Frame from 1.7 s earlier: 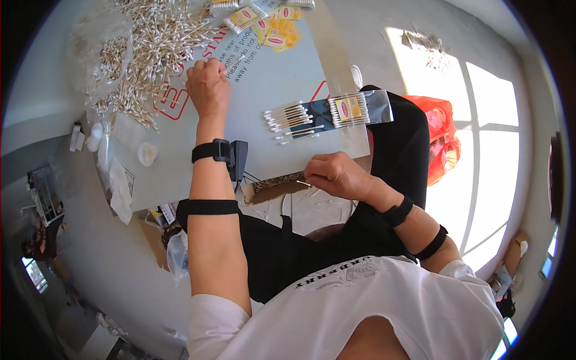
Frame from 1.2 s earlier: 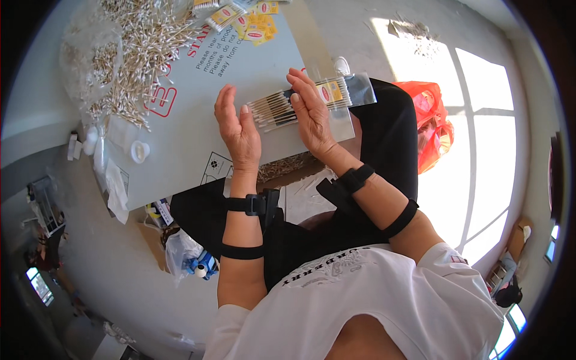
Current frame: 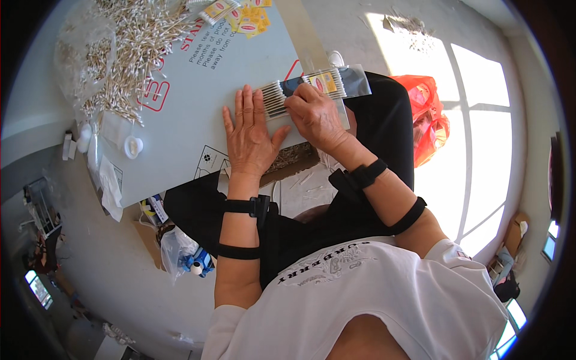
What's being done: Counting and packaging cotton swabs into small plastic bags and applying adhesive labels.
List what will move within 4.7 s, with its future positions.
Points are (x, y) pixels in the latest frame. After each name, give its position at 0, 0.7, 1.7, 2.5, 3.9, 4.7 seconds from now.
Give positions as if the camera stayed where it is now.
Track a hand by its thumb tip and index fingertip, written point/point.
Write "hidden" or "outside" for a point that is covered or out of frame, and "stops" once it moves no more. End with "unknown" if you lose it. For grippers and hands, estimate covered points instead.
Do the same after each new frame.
right hand: (291, 109)/(292, 107) (291, 107)/(292, 107) (286, 96)/(284, 90) (287, 111)/(276, 83) (291, 108)/(277, 84) unknown

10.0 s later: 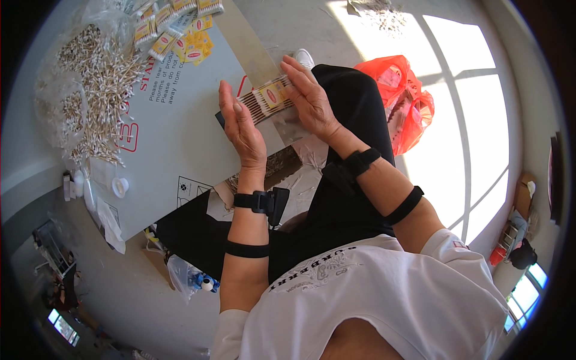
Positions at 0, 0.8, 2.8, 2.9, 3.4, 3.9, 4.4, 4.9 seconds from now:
right hand: (285, 89)/(280, 65) (304, 64)/(297, 71) (288, 74)/(290, 74) (288, 90)/(298, 57) (288, 109)/(273, 82) (295, 78)/(292, 78) (288, 75)/(282, 78) (289, 76)/(281, 78)

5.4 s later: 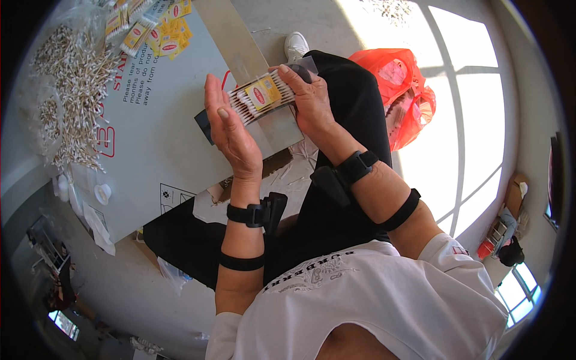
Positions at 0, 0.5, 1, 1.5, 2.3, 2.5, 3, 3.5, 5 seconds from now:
row of cotton swabs: (241, 105) (242, 105) (243, 104) (244, 104) (246, 102) (246, 102) hidden hidden (252, 99)

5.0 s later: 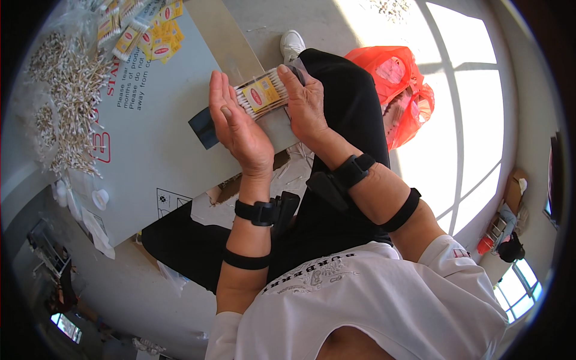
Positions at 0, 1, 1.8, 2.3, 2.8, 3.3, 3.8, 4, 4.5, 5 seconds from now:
clear plastic bag with yellow label: (266, 93) (272, 90) (272, 88) (265, 92) (267, 90) (265, 92) (266, 93) (265, 94) (266, 93) (279, 86)
dark flat guide strip: (225, 114) (223, 117) (220, 117) (223, 114) (224, 112) (216, 121) (216, 120) (217, 119) (233, 110) (215, 122)
left hand: (221, 109)/(214, 72) (302, 118)/(255, 76) (286, 111)/(246, 73) (226, 103)/(209, 76) (220, 103)/(206, 76) (219, 106)/(208, 75) unknown
right hand: (281, 65)/(275, 80) (281, 66)/(273, 79) (278, 69)/(274, 75) (279, 66)/(273, 74) (287, 67)/(288, 59) (282, 104)/(258, 76) (275, 113)/(252, 81) (273, 113)/(248, 83) (272, 110)/(253, 73) (190, 97)/(193, 88)

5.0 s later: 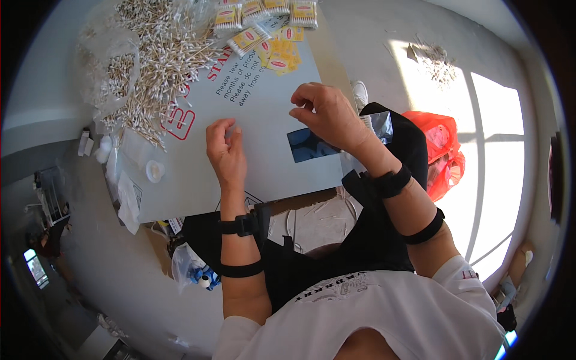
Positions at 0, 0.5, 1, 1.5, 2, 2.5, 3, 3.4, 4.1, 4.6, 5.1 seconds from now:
small bunch of cotton swabs: hidden (209, 59) (233, 90) (258, 128) (263, 125) (261, 135) (267, 149) (259, 136) (258, 139) (266, 153) (265, 154)
single cotton swab: hidden hidden hidden hidden (275, 83) (293, 85) stops
single cotton swab: hidden hidden hidden hidden hidden (222, 130) (222, 130) (222, 130) (233, 144) (240, 153) (222, 137)
left hand: (238, 128)/(231, 120) (196, 92)/(179, 81) (191, 91)/(177, 82) (247, 141)/(242, 121) (256, 140)/(247, 122) (271, 153)/(247, 124) (265, 165)/(255, 145) (260, 162)/(246, 142) (242, 126)/(239, 126) (231, 115)/(231, 115) (227, 142)/(221, 148)
right hand: (294, 114)/(297, 107) (213, 68)/(216, 53) (251, 91)/(249, 90) (273, 125)/(277, 121) (273, 96)/(277, 91) (280, 142)/(280, 138) (288, 153)/(287, 146) (266, 132)/(265, 123) (264, 133)/(267, 130) (279, 143)/(282, 144) (280, 144)/(283, 142)

